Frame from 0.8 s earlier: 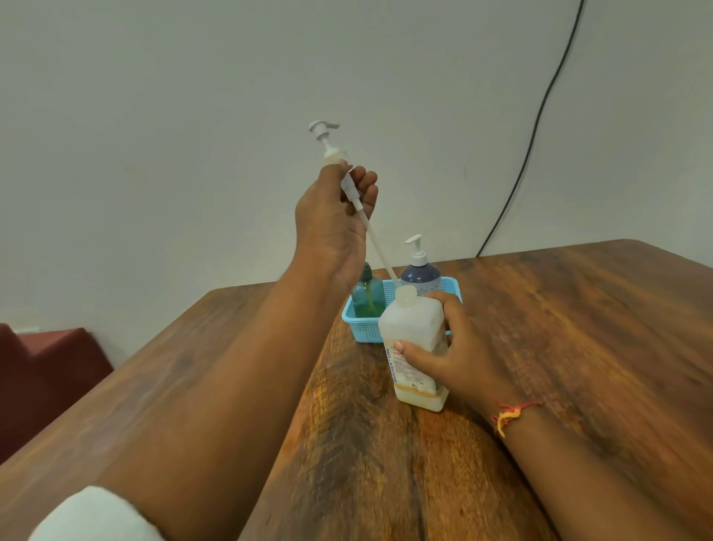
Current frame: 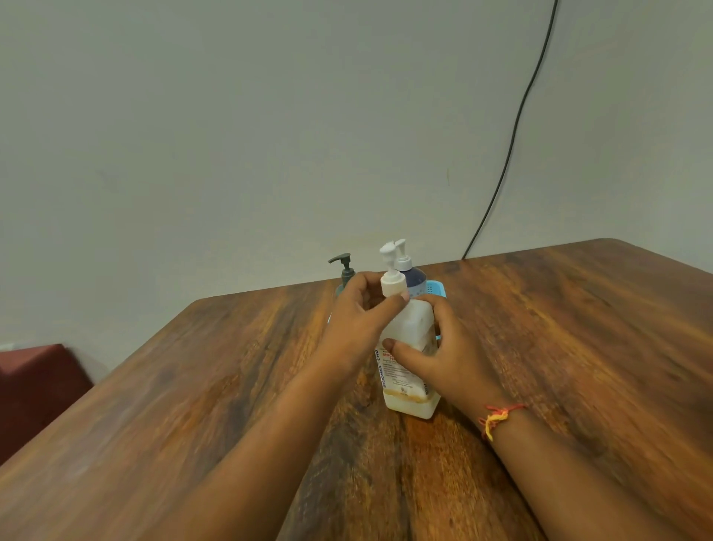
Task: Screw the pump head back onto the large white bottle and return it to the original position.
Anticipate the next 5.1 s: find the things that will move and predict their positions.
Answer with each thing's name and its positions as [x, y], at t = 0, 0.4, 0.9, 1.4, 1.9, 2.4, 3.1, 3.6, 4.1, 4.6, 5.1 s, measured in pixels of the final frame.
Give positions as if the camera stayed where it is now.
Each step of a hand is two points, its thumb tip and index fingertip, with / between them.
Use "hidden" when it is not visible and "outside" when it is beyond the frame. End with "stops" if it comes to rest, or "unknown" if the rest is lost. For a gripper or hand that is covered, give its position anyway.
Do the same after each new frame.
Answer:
left hand: [405, 293]/[396, 282] [404, 293]/[391, 269] [420, 285]/[408, 260] [393, 285]/[405, 263] [390, 285]/[400, 264] [404, 294]/[391, 281] [385, 287]/[401, 278] [386, 293]/[397, 282] [390, 292]/[394, 284] [390, 292]/[404, 286] [396, 292]/[395, 271]

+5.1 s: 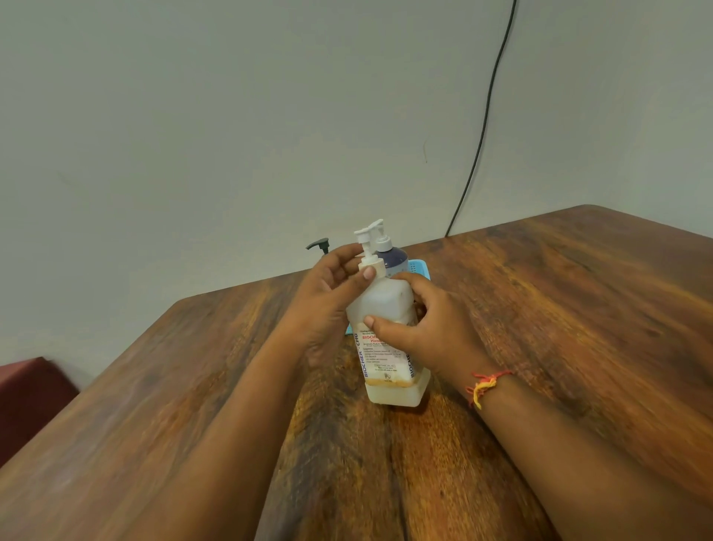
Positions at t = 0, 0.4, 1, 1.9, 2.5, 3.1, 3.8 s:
white pump head with dip tube: [369, 255] [361, 262] [358, 264] [361, 264] [395, 238] [425, 230] [527, 170]
large white labeled bottle: [388, 340] [387, 342] [383, 350] [393, 343] [400, 323] [428, 299] [533, 200]
left hand: [373, 272]/[372, 251] [389, 265]/[378, 247] [369, 265]/[373, 257] [378, 276]/[370, 261] [370, 277]/[383, 284] [409, 278]/[413, 269] [520, 198]/[514, 200]
right hand: [370, 319]/[387, 275] [366, 325]/[383, 274] [364, 326]/[376, 290] [368, 324]/[383, 277] [397, 289]/[405, 271] [428, 271]/[436, 258] [526, 193]/[546, 181]

